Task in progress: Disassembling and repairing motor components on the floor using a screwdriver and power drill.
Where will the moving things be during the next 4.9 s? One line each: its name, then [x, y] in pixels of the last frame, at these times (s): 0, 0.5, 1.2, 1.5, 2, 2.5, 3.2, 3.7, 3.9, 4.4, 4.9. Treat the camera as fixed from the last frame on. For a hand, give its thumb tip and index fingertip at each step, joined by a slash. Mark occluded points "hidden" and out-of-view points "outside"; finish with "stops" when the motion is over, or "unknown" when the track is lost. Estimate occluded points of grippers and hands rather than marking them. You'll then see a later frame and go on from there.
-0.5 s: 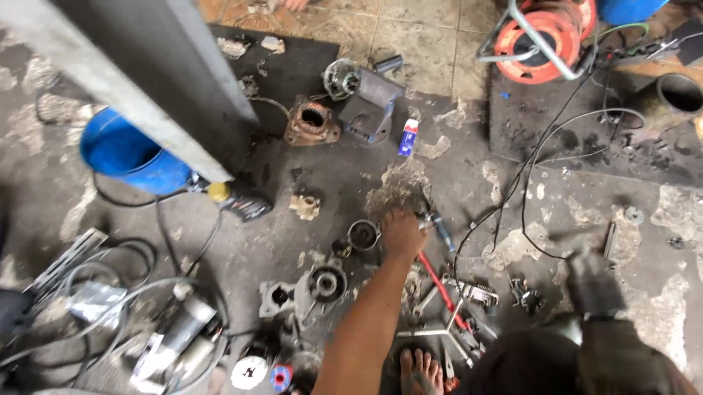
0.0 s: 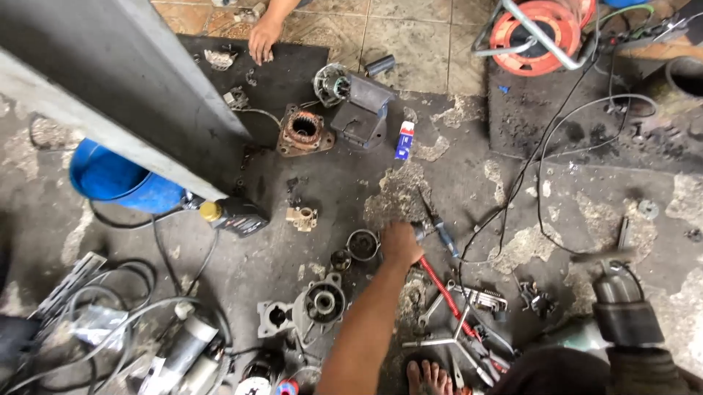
motor armature rotor: [413, 232] [385, 335] outside outside outside outside outside outside outside stops
left hand: [422, 247]/[404, 231] [400, 339]/[392, 309] outside outside outside outside outside outside outside outside outside

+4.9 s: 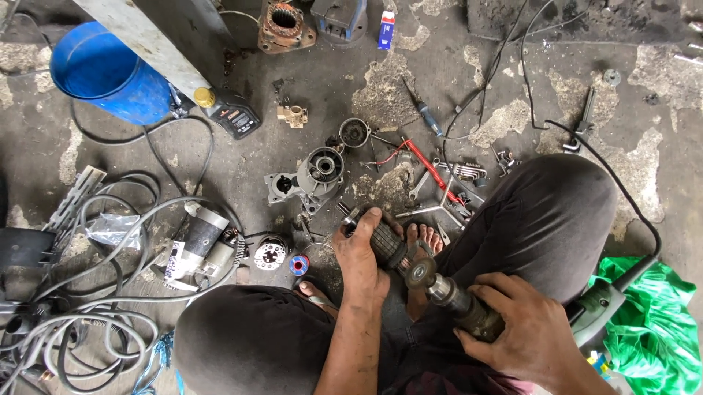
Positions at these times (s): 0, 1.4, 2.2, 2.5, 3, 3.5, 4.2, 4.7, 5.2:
left hand: [378, 211]/[378, 219] [375, 213]/[363, 216] [388, 214]/[354, 215] [390, 219]/[356, 214] [391, 223]/[383, 227] [393, 225]/[388, 227] [391, 216]/[370, 216] [383, 215]/[368, 215] [378, 212]/[376, 218]

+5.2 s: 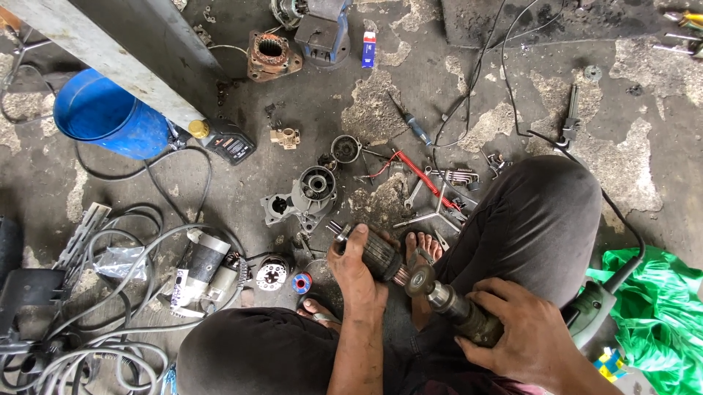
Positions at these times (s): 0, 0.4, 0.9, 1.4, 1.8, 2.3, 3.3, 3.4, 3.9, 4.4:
left hand: [365, 226]/[365, 231] [360, 229]/[369, 229] [369, 231]/[376, 230] [376, 230]/[359, 232] [380, 230]/[386, 235] [381, 239]/[386, 230] [383, 229]/[387, 228] [381, 230]/[386, 228] [376, 230]/[381, 227] [369, 231]/[376, 225]

